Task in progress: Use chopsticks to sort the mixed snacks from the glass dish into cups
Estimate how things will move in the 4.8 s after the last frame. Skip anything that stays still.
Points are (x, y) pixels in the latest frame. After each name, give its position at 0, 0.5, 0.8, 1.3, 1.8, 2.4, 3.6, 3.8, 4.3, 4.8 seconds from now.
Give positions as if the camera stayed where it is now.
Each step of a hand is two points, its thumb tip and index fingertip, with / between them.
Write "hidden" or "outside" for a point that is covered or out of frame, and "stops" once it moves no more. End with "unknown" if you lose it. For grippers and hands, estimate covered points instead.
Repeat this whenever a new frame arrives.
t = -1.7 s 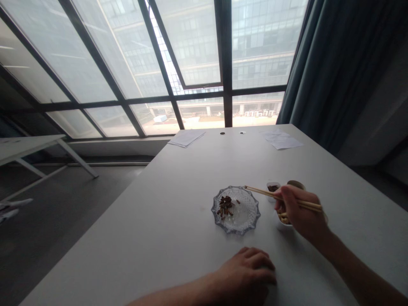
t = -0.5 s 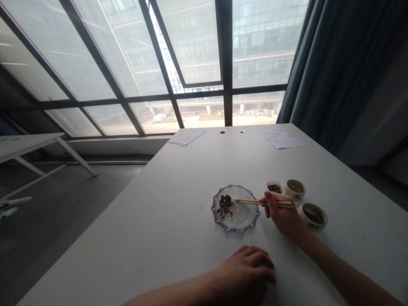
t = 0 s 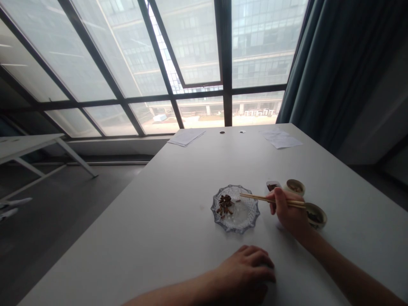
pair of wooden chopsticks: (273, 200) (267, 197) (268, 196) (269, 196) (317, 178) (307, 185) (261, 202) (261, 202) (264, 203) (317, 181)
small brown snack piece: (238, 201) (238, 201) (238, 201) (239, 199) (265, 175) hidden hidden hidden hidden hidden
right hand: (273, 189)/(268, 202) (263, 189)/(261, 198) (265, 188)/(263, 196) (268, 182)/(266, 193) (313, 165)/(307, 173) (300, 174)/(295, 180) (260, 193)/(256, 200) (260, 193)/(256, 202) (265, 192)/(260, 205) (310, 167)/(307, 178)

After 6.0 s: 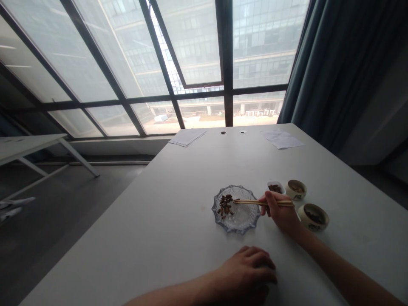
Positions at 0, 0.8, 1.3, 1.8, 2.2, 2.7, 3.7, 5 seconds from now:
pair of wooden chopsticks: hidden (268, 198) (270, 198) (323, 179) (315, 181) (267, 198) (324, 180) (263, 202)
small brown snack piece: hidden hidden (240, 202) (269, 176) hidden hidden hidden hidden
small brown snack piece: hidden hidden (236, 200) (236, 200) (236, 200) (236, 201) (277, 180) hidden

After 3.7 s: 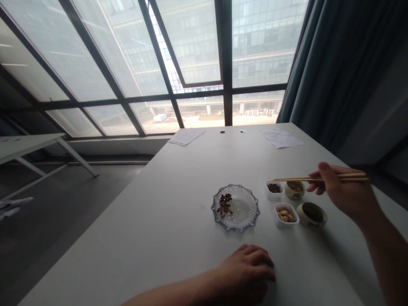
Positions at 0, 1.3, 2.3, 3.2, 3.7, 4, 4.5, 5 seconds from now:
pair of wooden chopsticks: (322, 178) (262, 201) (294, 186) (261, 208) (260, 209) (259, 210) (260, 213) (266, 208)
small brown snack piece: hidden (232, 199) (249, 180) hidden hidden hidden hidden hidden
right hand: (318, 163)/(312, 175) (261, 193)/(257, 200) (289, 176)/(285, 183) (260, 199)/(258, 208) (259, 198)/(256, 208) (257, 202)/(255, 212) (257, 202)/(256, 219) (263, 198)/(262, 213)

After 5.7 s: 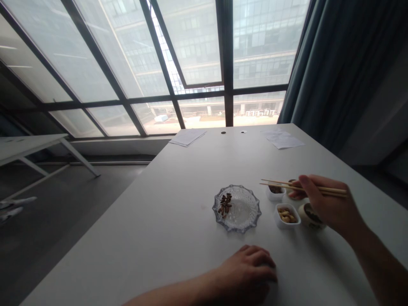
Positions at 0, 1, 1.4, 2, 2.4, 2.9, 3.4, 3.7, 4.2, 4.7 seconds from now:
pair of wooden chopsticks: (303, 188) (269, 197) (325, 181) (272, 196) (259, 202) (263, 201) (261, 205) (263, 207) (323, 188) (294, 201)
small brown snack piece: hidden (233, 196) (276, 182) hidden hidden hidden hidden hidden hidden hidden
small brown snack piece: hidden hidden hidden hidden hidden hidden hidden (231, 200) (272, 177) hidden
right hand: (295, 179)/(292, 187) (272, 184)/(268, 195) (317, 168)/(313, 176) (271, 189)/(267, 196) (259, 196)/(254, 203) (265, 191)/(260, 200) (264, 197)/(260, 209) (265, 199)/(259, 211) (317, 174)/(308, 185) (293, 186)/(284, 201)

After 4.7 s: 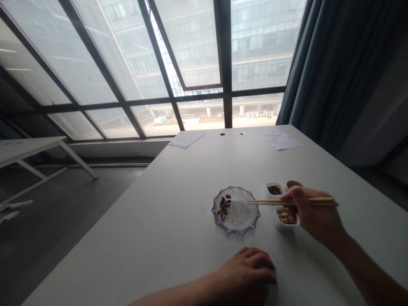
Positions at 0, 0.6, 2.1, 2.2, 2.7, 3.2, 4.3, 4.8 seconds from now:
pair of wooden chopsticks: (292, 202) (252, 212) (304, 190) (314, 190) (262, 205) (246, 201) (282, 200) (249, 201)
small brown snack piece: hidden hidden (257, 181) (267, 181) hidden hidden hidden hidden
right hand: (291, 188)/(283, 202) (244, 199)/(252, 214) (289, 179)/(286, 185) (300, 177)/(298, 184) (256, 198)/(257, 210) (241, 197)/(242, 209) (272, 191)/(269, 199) (243, 195)/(244, 207)

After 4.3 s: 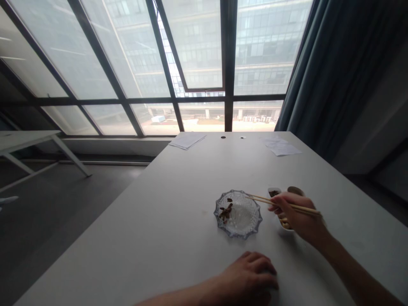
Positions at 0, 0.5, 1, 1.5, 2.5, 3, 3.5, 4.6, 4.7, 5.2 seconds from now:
pair of wooden chopsticks: (285, 205) (252, 205) (291, 201) (321, 201) (257, 206) (257, 206) (267, 206) (331, 206) (321, 208) (260, 211)
small brown snack piece: (229, 200) (230, 201) (247, 187) hidden hidden hidden hidden hidden hidden hidden
right hand: (276, 196)/(272, 204) (247, 199)/(247, 211) (280, 191)/(276, 195) (307, 190)/(304, 195) (252, 201)/(252, 212) (252, 199)/(253, 211) (261, 198)/(257, 205) (319, 195)/(315, 198) (308, 198)/(304, 199) (256, 204)/(256, 217)

